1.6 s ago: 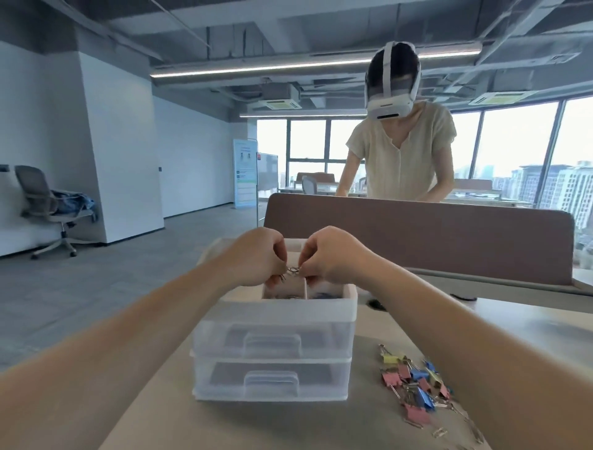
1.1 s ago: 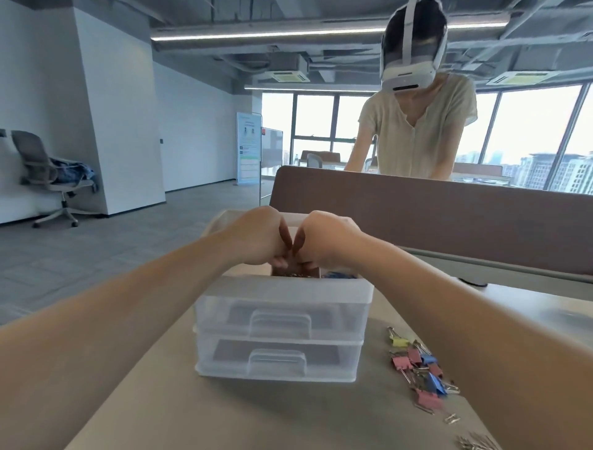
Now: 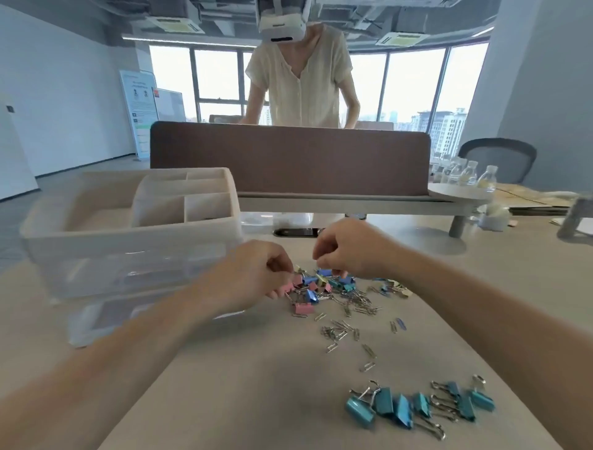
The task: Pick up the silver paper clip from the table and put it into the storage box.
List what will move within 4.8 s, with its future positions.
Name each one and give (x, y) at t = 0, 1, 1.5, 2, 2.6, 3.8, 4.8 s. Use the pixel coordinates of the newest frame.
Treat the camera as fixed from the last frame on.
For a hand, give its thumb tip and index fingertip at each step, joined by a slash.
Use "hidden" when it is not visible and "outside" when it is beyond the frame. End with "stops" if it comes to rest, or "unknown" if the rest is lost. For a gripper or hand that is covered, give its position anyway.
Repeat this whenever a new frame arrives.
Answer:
second bunch of silver paper clips: (339, 332) (343, 332) (345, 332) (345, 327) (347, 322) (343, 317) (340, 317)
left hand: (289, 275)/(290, 277) (342, 341)/(342, 327) (333, 335)/(330, 309) (341, 327)/(337, 316) (347, 333)/(347, 324) (340, 327)/(340, 317) (335, 322)/(332, 320)
right hand: (316, 261)/(316, 263) (359, 334)/(354, 331) (360, 340)/(356, 327) (350, 335)/(351, 314) (347, 338)/(344, 320) (349, 331)/(349, 319) (353, 321)/(351, 322)

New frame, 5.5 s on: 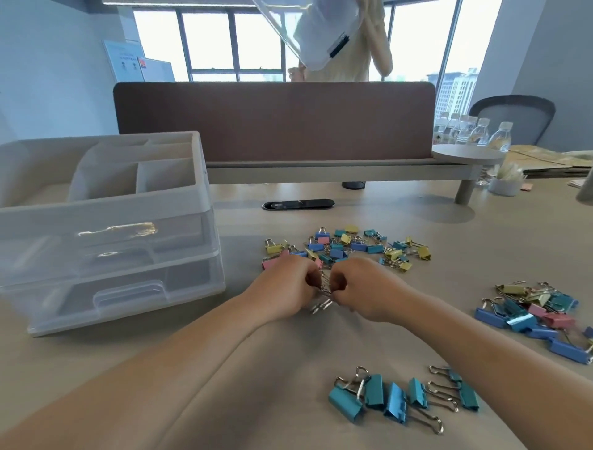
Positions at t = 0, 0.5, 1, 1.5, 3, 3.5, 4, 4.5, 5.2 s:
second bunch of silver paper clips: (324, 287) (310, 278) (162, 183) (98, 192) hidden hidden hidden hidden hidden
left hand: (313, 288)/(314, 293) (300, 280)/(296, 287) (152, 179)/(151, 187) (67, 167)/(89, 168) (291, 271)/(298, 271) (286, 279)/(291, 280) (295, 284)/(305, 280) (282, 294)/(289, 292) (293, 299)/(303, 290)
right hand: (333, 290)/(333, 292) (319, 284)/(318, 288) (184, 186)/(180, 193) (110, 163)/(117, 174) (333, 266)/(334, 274) (332, 284)/(328, 276) (336, 285)/(325, 292) (334, 289)/(323, 297) (326, 292)/(305, 294)

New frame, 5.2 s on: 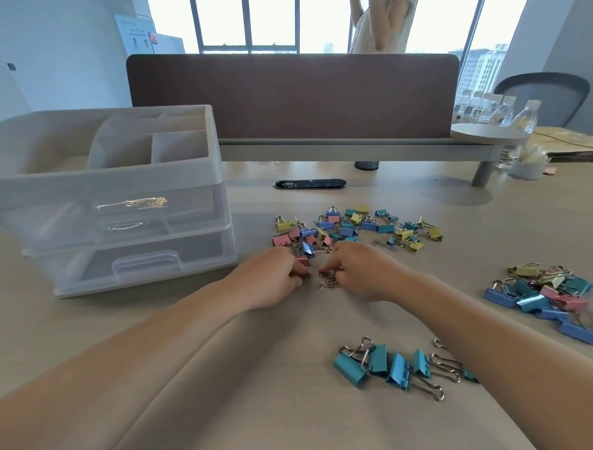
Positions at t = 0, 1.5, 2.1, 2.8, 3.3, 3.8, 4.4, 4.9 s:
left hand: (303, 274)/(313, 266) (326, 268)/(335, 270) (330, 280)/(332, 276) (324, 274)/(323, 268) (330, 278)/(331, 273) (327, 279)/(327, 274) (327, 276)/(331, 275) (332, 280)/(332, 280)
right hand: (336, 267)/(315, 269) (347, 281)/(343, 281) (342, 282)/(340, 278) (331, 286)/(331, 268) (338, 281)/(337, 266) (336, 282)/(339, 273) (340, 276)/(340, 279) (344, 273)/(344, 279)

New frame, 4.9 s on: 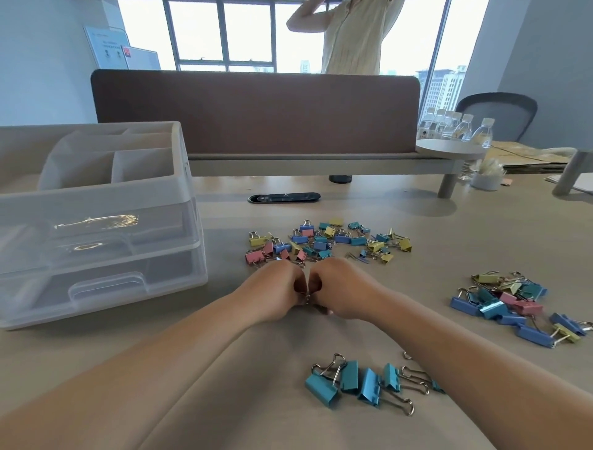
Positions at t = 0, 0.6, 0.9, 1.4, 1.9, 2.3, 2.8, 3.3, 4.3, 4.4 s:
third bunch of silver paper clips: (308, 297) (312, 296) (312, 289) (305, 270) (171, 182) (58, 149) (65, 174) hidden hidden hidden
left hand: (304, 295)/(305, 296) (299, 296)/(303, 300) (298, 288)/(302, 294) (295, 272)/(299, 277) (154, 186)/(158, 191) (28, 152)/(52, 161) (28, 160)/(55, 172) (21, 139)/(48, 152) (306, 299)/(302, 290) (306, 304)/(301, 295)
right hand: (317, 288)/(317, 294) (326, 291)/(334, 298) (324, 286)/(322, 290) (313, 275)/(313, 275) (190, 188)/(190, 189) (80, 154)/(71, 155) (82, 158)/(73, 163) (98, 146)/(74, 155) (329, 297)/(328, 292) (329, 300)/(327, 294)

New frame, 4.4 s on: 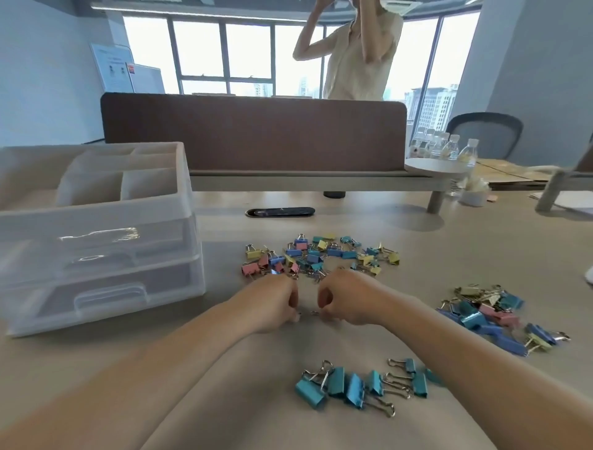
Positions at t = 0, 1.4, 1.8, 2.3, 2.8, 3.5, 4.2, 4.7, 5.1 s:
pair of silver paper clips: (309, 314) (105, 170) (80, 196) hidden hidden hidden hidden hidden hidden
loose cluster of silver paper clips: (331, 284) (331, 284) (331, 284) (331, 284) (331, 284) (331, 284) (333, 293) stops
left hand: (298, 314)/(293, 305) (84, 154)/(104, 163) (55, 168)/(78, 180) (151, 175)/(157, 185) (297, 243)/(295, 254) (321, 278)/(327, 278) (322, 279)/(339, 284) (326, 282)/(328, 283) (318, 271)/(326, 273)
right hand: (319, 310)/(318, 305) (127, 170)/(120, 178) (108, 174)/(93, 184) (181, 182)/(177, 192) (322, 240)/(323, 248) (362, 296)/(357, 292) (365, 286)/(360, 289) (348, 285)/(341, 289) (341, 274)/(334, 266)

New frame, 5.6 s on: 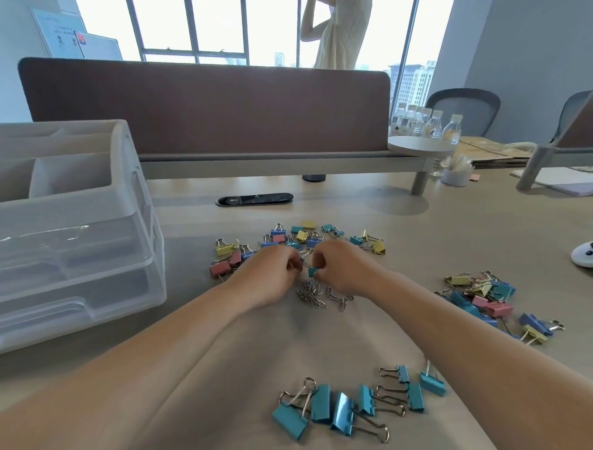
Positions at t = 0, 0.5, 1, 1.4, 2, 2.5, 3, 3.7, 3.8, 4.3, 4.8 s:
loose cluster of silver paper clips: (312, 295) (312, 295) (312, 295) (312, 295) (312, 295) (312, 295) (320, 295) (326, 298) stops
teal binder clip: (313, 272) (346, 290) (432, 288) stops
left hand: (294, 267)/(301, 268) (320, 264)/(324, 266) (418, 279)/(418, 282) (431, 283)/(430, 285) (372, 264)/(379, 267) (304, 277)/(314, 267) (311, 287)/(321, 275) (313, 278)/(342, 275) (314, 276)/(342, 274) (315, 279)/(333, 283) (306, 278)/(320, 274)
right hand: (315, 270)/(317, 268) (341, 260)/(345, 261) (444, 286)/(451, 286) (467, 283)/(458, 284) (409, 274)/(404, 278) (348, 287)/(344, 282) (345, 282)/(342, 286) (350, 268)/(340, 269) (348, 268)/(341, 273) (343, 284)/(342, 282) (359, 274)/(352, 276)

